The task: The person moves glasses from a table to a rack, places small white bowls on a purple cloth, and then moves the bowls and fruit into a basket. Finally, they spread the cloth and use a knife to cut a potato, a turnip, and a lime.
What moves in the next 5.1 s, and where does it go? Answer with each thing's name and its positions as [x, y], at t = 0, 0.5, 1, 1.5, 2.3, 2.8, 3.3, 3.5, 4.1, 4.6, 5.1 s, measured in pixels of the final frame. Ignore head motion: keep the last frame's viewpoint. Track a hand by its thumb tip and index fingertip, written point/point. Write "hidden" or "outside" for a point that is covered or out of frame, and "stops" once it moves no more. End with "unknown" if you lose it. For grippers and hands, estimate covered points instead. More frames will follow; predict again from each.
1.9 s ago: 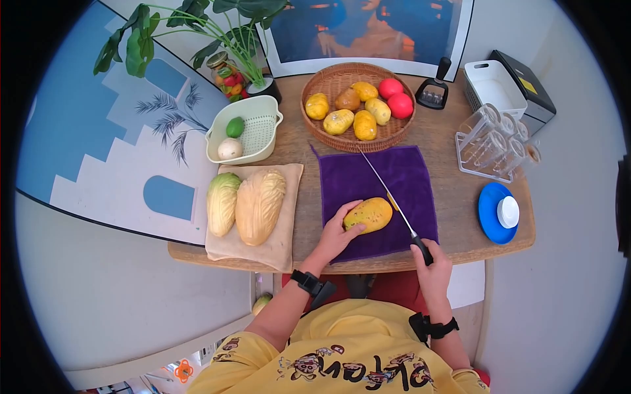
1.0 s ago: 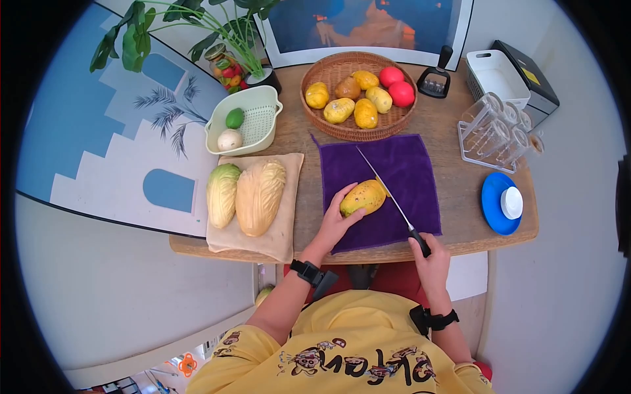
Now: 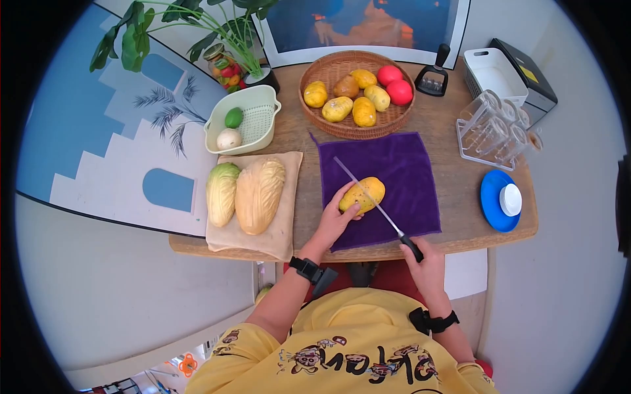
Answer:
black-handled kitchen knife: [380, 209] [395, 200] [374, 213] [404, 190] [408, 189] [408, 190] [410, 192] [410, 192] [409, 189] [412, 191] [415, 191]
speckled yellow potato: [362, 196] [364, 196] [364, 197] [364, 198] [327, 127] [333, 108] [326, 79] stops
round white turnip: [229, 140] [229, 140] [229, 140] [229, 140] [229, 140] [229, 140] [229, 140] [229, 140] [228, 139] [228, 138] [224, 110]
left hand: [359, 203]/[354, 180] [363, 206]/[356, 180] [362, 206]/[356, 184] [361, 204]/[356, 183] [332, 138]/[314, 117] [338, 114]/[322, 97] [325, 77]/[321, 79] [329, 91]/[320, 85] [250, 121]/[239, 110] [232, 141]/[226, 131] [237, 123]/[219, 106]
right hand: [403, 246]/[411, 241] [413, 239]/[421, 236] [399, 247]/[406, 243] [415, 224]/[418, 226] [420, 221]/[421, 230] [421, 222]/[420, 231] stops

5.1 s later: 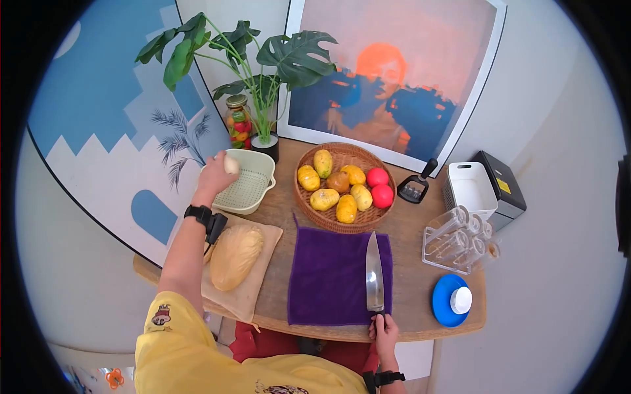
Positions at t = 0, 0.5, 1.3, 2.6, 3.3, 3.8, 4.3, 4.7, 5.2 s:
black-handled kitchen knife: [375, 286] [373, 283] [358, 293] [346, 290] [340, 294] [349, 287] [349, 288] [340, 293] [351, 289]
round white turnip: [229, 165] [330, 275] [334, 284] [335, 288] stops
left hand: [235, 182]/[224, 158] [330, 277]/[328, 255] [336, 291]/[332, 267] [334, 295]/[336, 270] [333, 292]/[336, 270] [335, 294]/[336, 272] stops
right hand: [378, 315]/[372, 321] [378, 315]/[372, 321] [366, 325]/[371, 324] [360, 324]/[367, 321] [357, 326]/[365, 323] [361, 320]/[369, 319] [359, 322]/[366, 321] [356, 326]/[363, 324] [365, 321]/[372, 319]

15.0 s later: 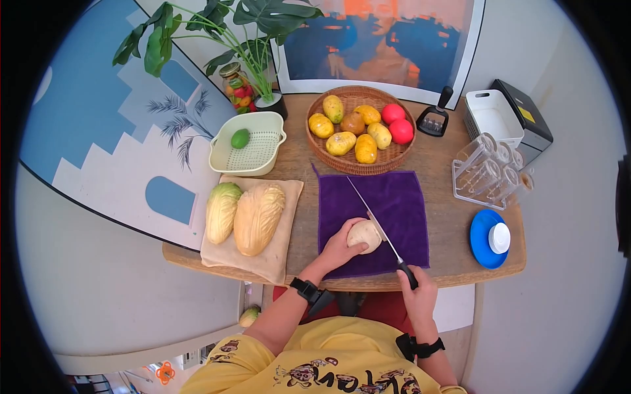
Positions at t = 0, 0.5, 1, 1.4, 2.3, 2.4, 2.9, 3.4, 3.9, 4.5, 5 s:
black-handled kitchen knife: [385, 234] [383, 234] [379, 236] [371, 241] [373, 238] [379, 236] [388, 232] [385, 234] [380, 236] stops

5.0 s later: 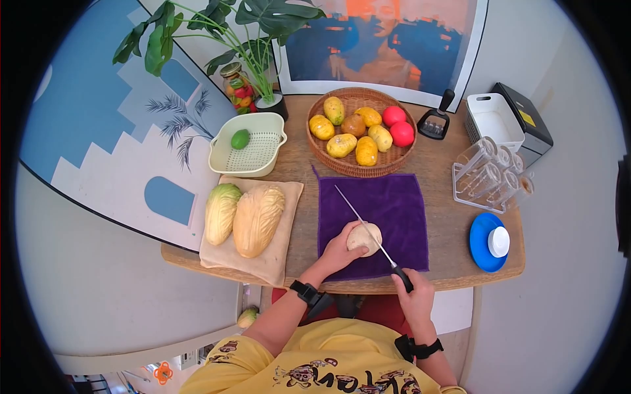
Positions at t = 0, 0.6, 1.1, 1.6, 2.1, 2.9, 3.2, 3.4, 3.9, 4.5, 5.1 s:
black-handled kitchen knife: [375, 239] [379, 238] [387, 236] [380, 239] [377, 239] [378, 238] [375, 239] [378, 239] [396, 235] [369, 242] [388, 232]
round white turnip: [364, 239] [363, 240] [363, 240] [363, 239] [364, 239] [363, 238] [364, 238] [364, 239] [367, 238] [363, 235] [363, 221]
left hand: [367, 249]/[361, 222] [368, 249]/[361, 223] [368, 250]/[363, 224] [368, 249]/[361, 223] [367, 248]/[361, 222] [367, 248]/[361, 222] [367, 248]/[360, 221] [367, 248]/[360, 222] [370, 251]/[364, 223] [364, 246]/[358, 222] [365, 227]/[358, 207]

